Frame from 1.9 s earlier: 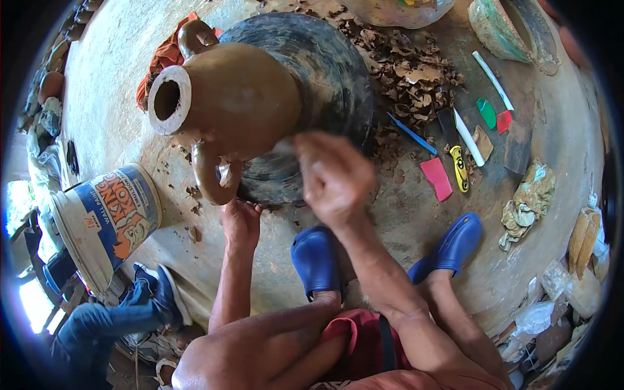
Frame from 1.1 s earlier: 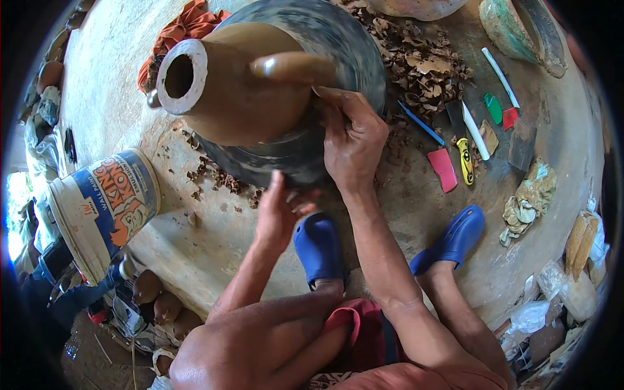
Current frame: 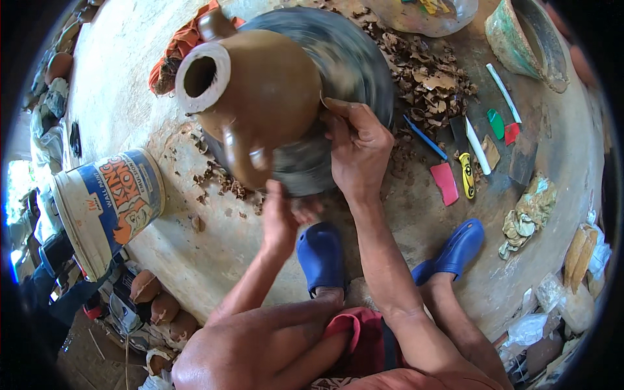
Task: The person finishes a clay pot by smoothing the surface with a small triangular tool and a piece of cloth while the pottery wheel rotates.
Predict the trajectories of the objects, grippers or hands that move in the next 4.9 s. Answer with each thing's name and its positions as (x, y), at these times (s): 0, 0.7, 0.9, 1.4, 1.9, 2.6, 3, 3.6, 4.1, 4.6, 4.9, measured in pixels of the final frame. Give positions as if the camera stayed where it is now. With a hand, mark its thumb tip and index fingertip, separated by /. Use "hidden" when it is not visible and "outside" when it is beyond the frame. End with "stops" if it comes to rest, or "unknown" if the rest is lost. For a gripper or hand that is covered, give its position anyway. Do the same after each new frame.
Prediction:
brown two-handled clay pot: (251, 89) (247, 87) (246, 87) (275, 84) (291, 83) (286, 85) (283, 86) (281, 87) (277, 88) (289, 87) (295, 85)
small pale triangular scraper: (324, 101) (319, 121) (308, 132) (331, 94) (268, 61) (274, 59) (285, 50) (293, 41) (266, 64) (288, 45) (277, 59)
left hand: (271, 182)/(296, 177) (202, 127)/(209, 117) (200, 121)/(206, 112) (212, 120)/(216, 116) (219, 131)/(219, 126) (213, 121)/(215, 114) (212, 116)/(213, 110) (213, 107)/(211, 101) (212, 102)/(210, 98) (213, 98)/(217, 96) (214, 98)/(220, 97)
right hand: (338, 113)/(329, 100) (321, 133)/(321, 118) (309, 142)/(309, 128) (347, 88)/(343, 77) (274, 40)/(269, 30) (268, 29)/(267, 29) (292, 24)/(291, 22) (297, 24)/(294, 26) (267, 38)/(269, 47) (292, 24)/(295, 18) (270, 32)/(272, 39)

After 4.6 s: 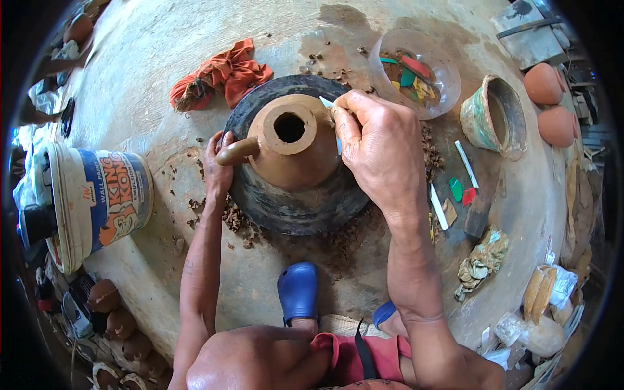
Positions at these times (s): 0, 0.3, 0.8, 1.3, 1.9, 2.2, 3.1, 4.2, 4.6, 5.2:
small pale triangular scraper: (333, 122) (324, 130) (368, 149) (320, 136) (353, 131) (324, 149) (334, 182) (326, 142) (350, 131) (343, 134)
left hand: (227, 133)/(227, 131) (228, 134)/(230, 133) (228, 154)/(233, 158) (246, 197)/(239, 194) (247, 187)/(244, 180) (245, 184)/(241, 179) (243, 188)/(239, 187) (235, 179)/(237, 172) (235, 180)/(238, 171) (243, 189)/(245, 183)
right hand: (342, 108)/(343, 103) (327, 110)/(323, 113) (378, 139)/(373, 139) (328, 123)/(323, 127) (365, 130)/(362, 121) (340, 163)/(322, 154) (340, 173)/(338, 169) (334, 126)/(329, 113) (359, 118)/(353, 113) (355, 124)/(352, 114)

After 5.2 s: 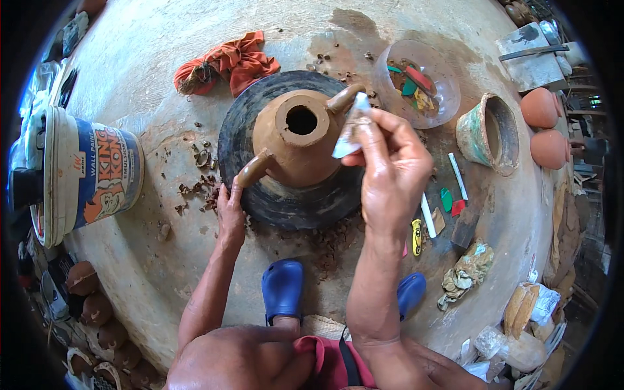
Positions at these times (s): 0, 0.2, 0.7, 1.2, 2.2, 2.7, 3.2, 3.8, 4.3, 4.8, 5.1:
brown two-handled clay pot: (298, 137) (300, 138) (297, 135) (300, 136) (307, 135) (310, 136) (313, 134) (314, 134) (317, 133) (321, 137) (325, 139)
small pale triangular scraper: (351, 127) (355, 160) (342, 128) (338, 150) (357, 125) (343, 95) (318, 113) (430, 200) (323, 103) (329, 124) (330, 123)
left hand: (236, 179)/(237, 173) (240, 186)/(240, 185) (259, 201)/(258, 200) (245, 194)/(247, 192) (257, 201)/(257, 199) (243, 178)/(241, 179) (252, 189)/(248, 190) (264, 200)/(258, 196) (235, 123)/(237, 130) (308, 236)/(312, 239) (234, 175)/(232, 173)
right hand: (364, 118)/(361, 109) (364, 145)/(364, 138) (356, 120)/(353, 111) (348, 137)/(345, 136) (370, 119)/(369, 116) (374, 96)/(363, 81) (351, 120)/(332, 107) (431, 191)/(427, 181) (361, 120)/(339, 94) (367, 145)/(338, 119) (373, 144)/(338, 119)

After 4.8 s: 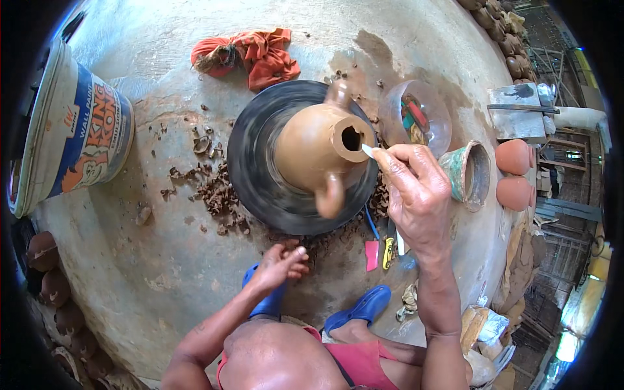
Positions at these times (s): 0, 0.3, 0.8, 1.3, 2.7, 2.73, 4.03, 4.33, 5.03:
brown two-handled clay pot: (322, 148) (328, 152) (328, 150) (327, 152) (306, 145) (308, 145) (322, 149) stops
round black pottery wheel: (303, 157) (305, 157) (307, 158) (302, 157) (298, 156) (300, 157) (290, 153) stops
small pale triangular scraper: (369, 151) (371, 152) (367, 141) (365, 148) (374, 251) stops
left hand: (296, 240)/(295, 243) (234, 169)/(226, 165) (249, 185)/(247, 182) (242, 178)/(241, 175) (227, 167)/(219, 165) (227, 160)/(220, 158) (228, 140)/(216, 135) (227, 139)/(221, 132) (232, 139)/(225, 134)
right hand: (390, 174)/(377, 149) (396, 175)/(379, 150) (395, 163)/(374, 138) (390, 169)/(372, 145) (403, 198)/(402, 199) (404, 194)/(403, 196) (362, 146)/(391, 134) (357, 151)/(390, 132) (367, 144)/(389, 138)

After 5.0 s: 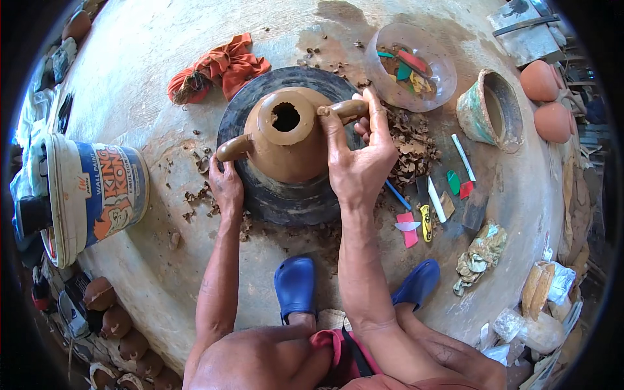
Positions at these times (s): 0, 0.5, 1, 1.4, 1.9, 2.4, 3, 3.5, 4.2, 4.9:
right hand: (331, 110)/(362, 94) (345, 99)/(362, 96) (358, 144)/(348, 118) (345, 155)/(333, 125) (347, 157)/(336, 128) (326, 127)/(362, 101) (336, 122)/(357, 91) (356, 124)/(362, 99) (344, 123)/(346, 110) (353, 124)/(370, 110)

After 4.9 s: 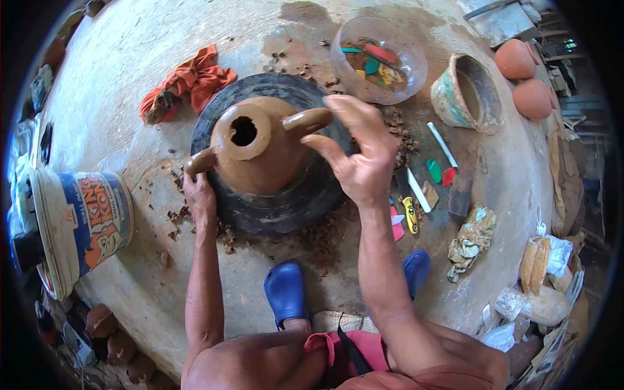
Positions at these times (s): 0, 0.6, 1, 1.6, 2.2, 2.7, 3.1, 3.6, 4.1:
brown two-handled clay pot: (259, 144) (270, 149) (271, 148) (273, 148) (252, 144) (252, 149) (259, 147) stops
round black pottery wheel: (272, 153) (260, 155) (256, 153) (252, 152) (251, 151) (267, 154) stops
left hand: (199, 166)/(198, 161) (192, 162)/(191, 157) (188, 158)/(186, 155) (187, 160)/(187, 156) (196, 172)/(193, 167) (199, 165)/(196, 160) (204, 162)/(197, 159) (203, 161)/(200, 157) (201, 160)/(203, 156)
right hand: (319, 128)/(335, 111) (301, 141)/(304, 118) (290, 138)/(291, 113) (285, 137)/(287, 113) (293, 118)/(302, 106) (286, 133)/(319, 102) (317, 122)/(319, 108) (316, 141)/(314, 133) (316, 137)/(328, 117)

